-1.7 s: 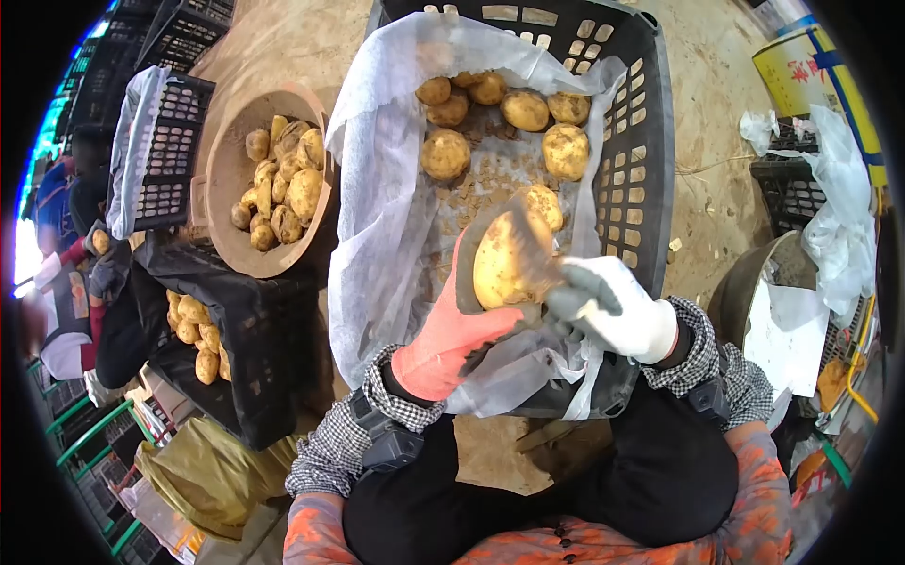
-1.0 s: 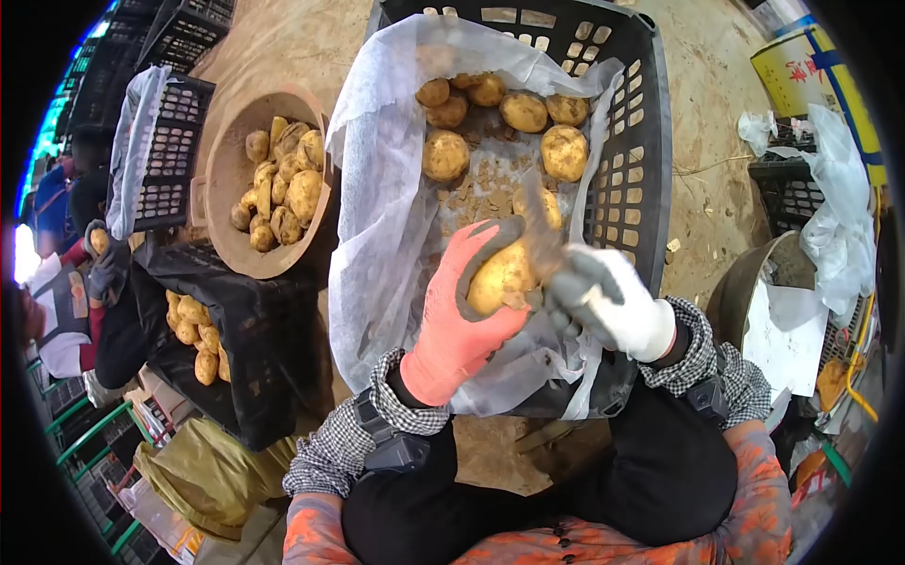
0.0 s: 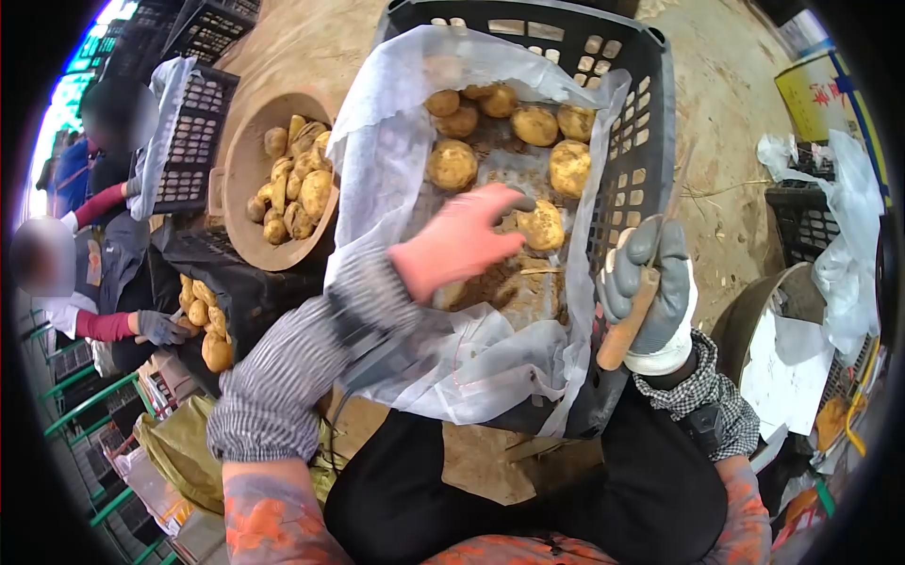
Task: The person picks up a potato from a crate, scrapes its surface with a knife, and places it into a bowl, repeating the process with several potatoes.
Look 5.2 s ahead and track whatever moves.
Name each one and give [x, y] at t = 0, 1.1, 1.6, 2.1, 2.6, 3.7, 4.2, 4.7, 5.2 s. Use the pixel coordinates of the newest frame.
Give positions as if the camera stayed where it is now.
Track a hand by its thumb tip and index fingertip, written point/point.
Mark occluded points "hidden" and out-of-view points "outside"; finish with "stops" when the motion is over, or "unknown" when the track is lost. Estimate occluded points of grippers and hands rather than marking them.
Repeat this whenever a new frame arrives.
knife with wooden handle: [648, 280] [541, 294] [531, 304] [525, 314] [586, 282] [547, 286] [587, 312] [638, 272] [637, 262]
broad flat yellow potato: [539, 225] [480, 273] [491, 278] [505, 283] [519, 289] [479, 260] [445, 278] hidden hidden
left hand: [519, 239]/[525, 205] [482, 307]/[492, 251] [504, 330]/[492, 233] [512, 333]/[491, 236] [495, 284]/[517, 250] [502, 321]/[453, 201] [413, 292]/[431, 246] [253, 246]/[277, 193] [574, 184]/[573, 146]
right hand: [677, 228]/[642, 253] [543, 322]/[536, 307] [529, 333]/[527, 314] [529, 332]/[529, 328] [591, 273]/[574, 277] [542, 302]/[529, 295] [581, 280]/[568, 305] [661, 233]/[622, 262] [652, 238]/[616, 269]

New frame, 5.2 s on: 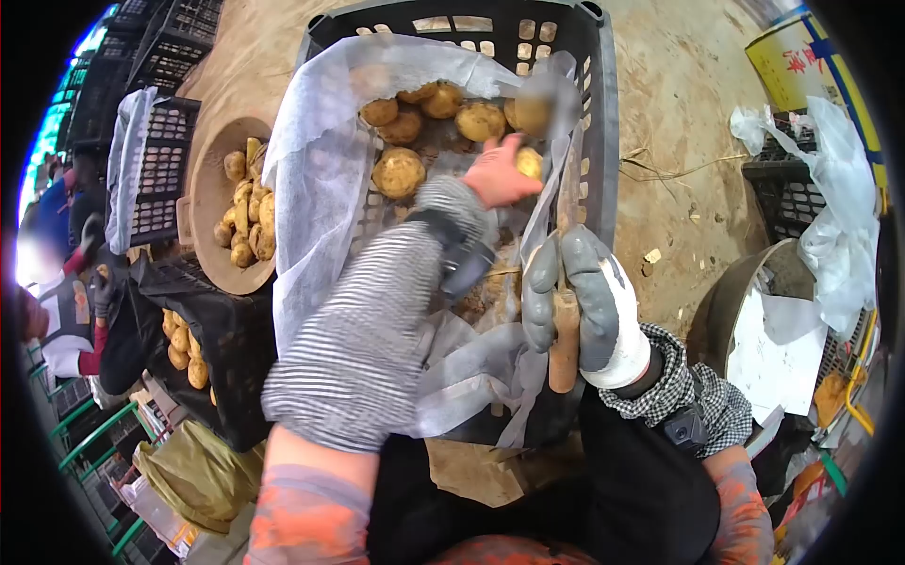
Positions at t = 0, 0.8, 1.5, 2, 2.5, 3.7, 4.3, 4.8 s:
knife with wooden handle: [566, 271] [483, 297] [482, 298] [481, 300] [502, 297] [542, 290] [548, 272] [544, 282]
large oval yellow potato: [527, 167] [414, 302] [421, 297] [417, 295] [414, 303] [180, 339] hidden hidden
round yellow potato: [399, 172] [399, 172] [399, 172] [399, 172] [399, 172] [399, 172] [402, 165] [455, 280]
left hand: [526, 179]/[523, 139] [414, 355]/[414, 252] [433, 356]/[401, 247] [411, 304]/[404, 252] [443, 339]/[442, 274] [206, 341]/[171, 333] [412, 203]/[432, 170] [427, 267]/[459, 212]
right hand: [581, 243]/[543, 280] [486, 308]/[491, 323] [475, 304]/[474, 319] [489, 294]/[472, 304] [514, 266]/[495, 309] [549, 248]/[533, 286] [558, 249]/[533, 282] [552, 274]/[526, 297]

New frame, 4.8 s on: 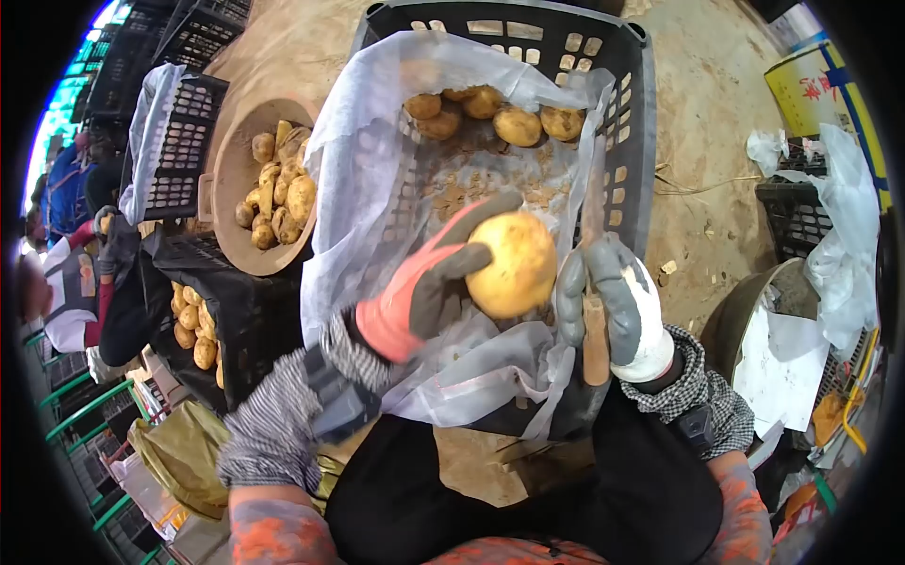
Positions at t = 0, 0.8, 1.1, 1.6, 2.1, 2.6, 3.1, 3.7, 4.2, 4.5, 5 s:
knife with wooden handle: [593, 271] [538, 288] [542, 286] [509, 305] [545, 285] [525, 294] [511, 298] [584, 269] [597, 276] [616, 268] [615, 267]
round yellow potato: [511, 264] [439, 282] [450, 284] [439, 287] [475, 280] [471, 288] [463, 282] [423, 271] [176, 342] hidden hidden
smooth oval yellow potato: [518, 126] [518, 126] [518, 126] [518, 126] [518, 126] [518, 126] [518, 126] [518, 126] [518, 126] [518, 126] [514, 165]
left hand: [489, 248]/[512, 203] [452, 329]/[434, 226] [452, 288]/[450, 229] [421, 283]/[455, 233] [436, 267]/[464, 240] [479, 336]/[472, 251] [474, 323]/[463, 246] [375, 251]/[433, 231] [172, 341]/[180, 308] [499, 189]/[504, 139] [524, 158]/[518, 160]
right hand: [602, 263]/[574, 285] [531, 300]/[541, 311] [545, 305]/[546, 309] [517, 329]/[516, 305] [546, 282]/[533, 295] [529, 309]/[511, 300] [516, 331]/[509, 316] [594, 240]/[575, 281] [611, 239]/[587, 271] [640, 239]/[601, 270] [636, 241]/[599, 284]

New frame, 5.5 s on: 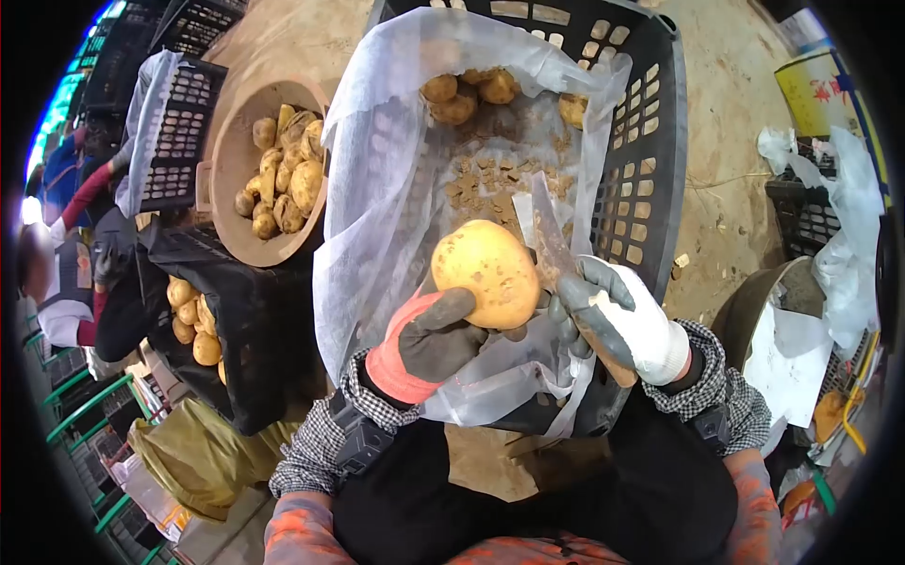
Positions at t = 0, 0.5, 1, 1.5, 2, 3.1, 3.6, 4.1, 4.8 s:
knife with wooden handle: [568, 282] [519, 323] [514, 317] [570, 290] [599, 282] [592, 296] [601, 337] [663, 251] [662, 244]
smooth oval yellow potato: [485, 274] [501, 284] [473, 269] [493, 289] [517, 298] [195, 528] hidden hidden hidden
black plastic crate with white liner: [503, 215] [503, 215] [503, 215] [503, 215] [503, 215] [503, 215] [503, 215] [503, 215] [515, 185]
left hand: [455, 297]/[497, 256] [509, 317]/[500, 238] [474, 292]/[481, 247] [499, 313]/[497, 265] [522, 326]/[525, 270] [187, 540]/[184, 515] [219, 375]/[198, 331] [518, 136]/[513, 94] [475, 41]/outside
right hand: [568, 311]/[571, 312] [544, 339]/[526, 325] [539, 345]/[527, 314] [578, 268]/[560, 307] [603, 254]/[584, 296] [578, 253]/[579, 265] [586, 282]/[579, 285] [679, 210]/[651, 249] [681, 217]/[644, 254]

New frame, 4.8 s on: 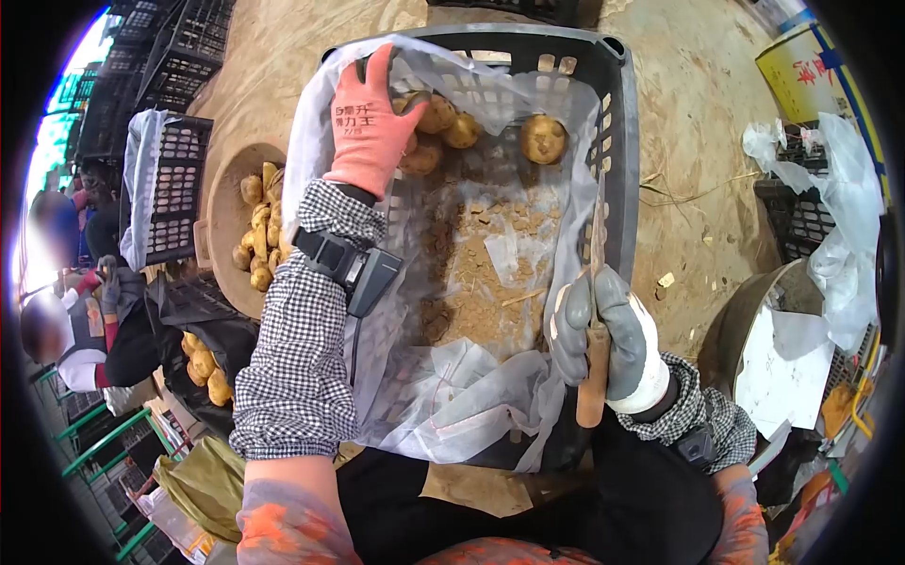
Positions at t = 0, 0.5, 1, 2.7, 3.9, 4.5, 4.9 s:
knife with wooden handle: [597, 311] [587, 308] [591, 308] [547, 355] [489, 371] [469, 378] [480, 375]
speckled yellow potato: hidden hidden [493, 183] [430, 332] [441, 369] [445, 369] [436, 373]
mud-patched potato: hidden hidden [468, 215] [477, 230] stops
small round potato: hidden [485, 182] [449, 268] [427, 277] stops
dirty yellow potato: [543, 140] [533, 143] [521, 225] [491, 185] stops
left hand: [419, 100]/[387, 45] [378, 39]/[361, 31] [343, 39]/[343, 28] [429, 375]/[422, 315] [463, 400]/[439, 341] [460, 385]/[420, 315] [458, 403]/[407, 306]
right hand: [617, 283]/[580, 320] [605, 279]/[569, 317] [606, 275]/[570, 313] [550, 317]/[539, 331] [481, 381]/[488, 392] [474, 396]/[481, 393] [477, 382]/[478, 387]

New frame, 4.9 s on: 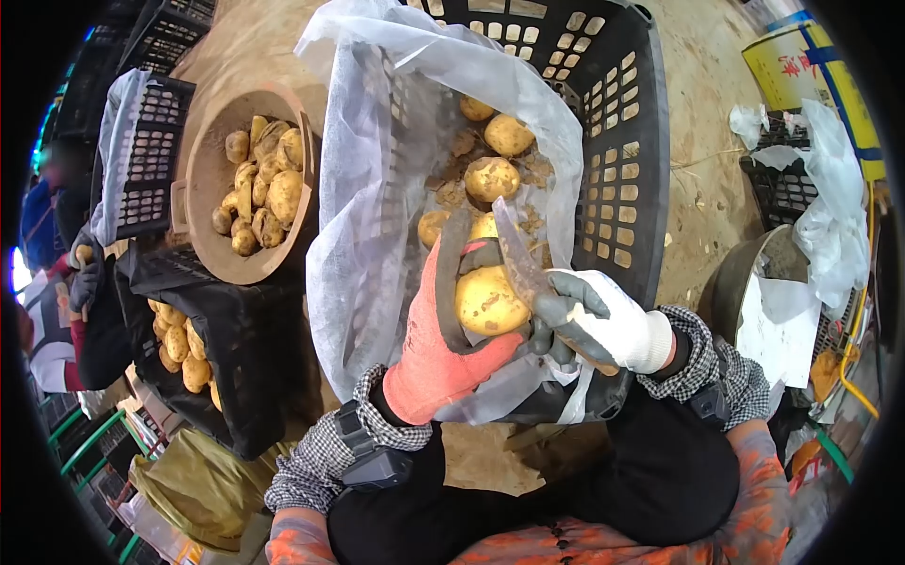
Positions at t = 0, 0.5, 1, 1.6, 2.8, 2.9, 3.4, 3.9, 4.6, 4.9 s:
knife with wooden handle: [540, 299] [555, 282] [561, 276] [548, 285] [528, 302] [572, 270] [595, 273] [584, 321] [621, 259] [635, 256]
speckled yellow potato: [492, 299] [483, 279] [503, 289] [503, 288] [501, 269] [496, 267] [503, 287] [489, 290] hidden hidden
left hand: [513, 338]/[461, 221] [496, 304]/[459, 219] [507, 322]/[506, 253] [515, 337]/[496, 250] [478, 273]/[480, 226] [495, 290]/[478, 222] [486, 274]/[516, 250] [491, 366]/[470, 275] [187, 328]/[177, 306] [502, 218]/[496, 171]
right hand: [546, 302]/[531, 320] [556, 298]/[542, 296] [563, 280]/[552, 301] [558, 304]/[536, 299] [551, 327]/[536, 297] [567, 293]/[544, 289] [601, 254]/[583, 286] [579, 276]/[561, 292] [630, 233]/[612, 271] [650, 216]/[626, 259]

